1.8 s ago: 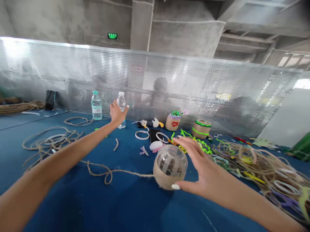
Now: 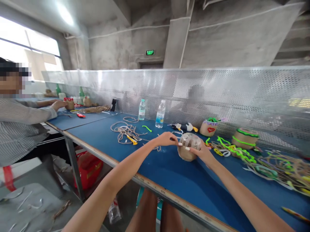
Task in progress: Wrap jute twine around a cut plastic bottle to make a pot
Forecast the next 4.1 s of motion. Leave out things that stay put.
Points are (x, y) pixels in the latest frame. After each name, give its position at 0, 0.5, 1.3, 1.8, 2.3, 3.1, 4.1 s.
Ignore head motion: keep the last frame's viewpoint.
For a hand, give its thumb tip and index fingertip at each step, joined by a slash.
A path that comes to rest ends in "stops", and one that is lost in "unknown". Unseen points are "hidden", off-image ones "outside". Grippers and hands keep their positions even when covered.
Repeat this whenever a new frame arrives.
left hand: (180, 145)/(176, 145) (179, 142)/(177, 141) (184, 143)/(184, 141) (184, 143)/(184, 141) (184, 142)/(183, 140) (182, 141)/(182, 139) (185, 141)/(184, 142)
right hand: (186, 146)/(190, 135) (187, 147)/(188, 136) (190, 149)/(190, 138) (188, 146)/(197, 138) (185, 146)/(195, 138) (186, 149)/(186, 138) (190, 140)/(190, 138)

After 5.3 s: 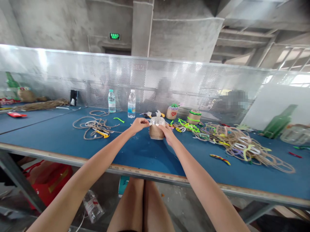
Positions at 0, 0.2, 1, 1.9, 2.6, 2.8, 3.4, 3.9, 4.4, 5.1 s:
right hand: (158, 123)/(158, 123) (158, 123)/(157, 122) (157, 123)/(157, 122) (158, 124)/(159, 122) (159, 123)/(159, 122) (158, 124)/(160, 122) (155, 127)/(160, 123) (157, 127)/(160, 123) (158, 125)/(159, 122) (156, 129)/(161, 122)

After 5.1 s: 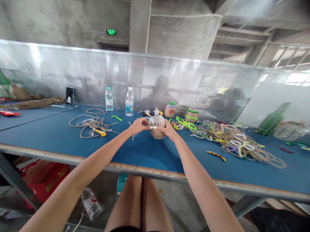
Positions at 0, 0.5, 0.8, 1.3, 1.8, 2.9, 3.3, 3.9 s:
long strand of jute twine: (116, 132) (116, 133) (116, 132) (117, 132) (121, 129) (121, 131) (121, 129) (122, 127)
left hand: (150, 124)/(149, 124) (152, 126)/(151, 126) (153, 127)/(153, 124) (155, 127)/(156, 123) (163, 125)/(164, 122) (161, 126)/(160, 125) (159, 126)/(158, 125) (156, 122)/(155, 120)
right hand: (154, 127)/(159, 120) (155, 127)/(159, 121) (155, 127)/(159, 120) (157, 121)/(159, 117) unknown

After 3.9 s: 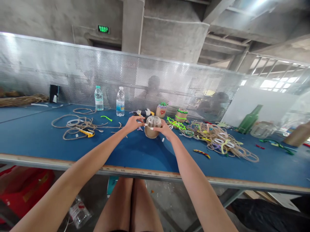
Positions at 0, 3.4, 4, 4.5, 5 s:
long strand of jute twine: (110, 128) (120, 130) (120, 130) (114, 130) (110, 132)
left hand: (146, 122)/(145, 120) (152, 124)/(148, 124) (150, 122)/(147, 125) (149, 124)/(146, 125) (147, 122)/(145, 121)
right hand: (151, 128)/(155, 118) (158, 121)/(157, 114) (155, 124)/(152, 120) (152, 122)/(153, 119) (152, 120)/(152, 119)

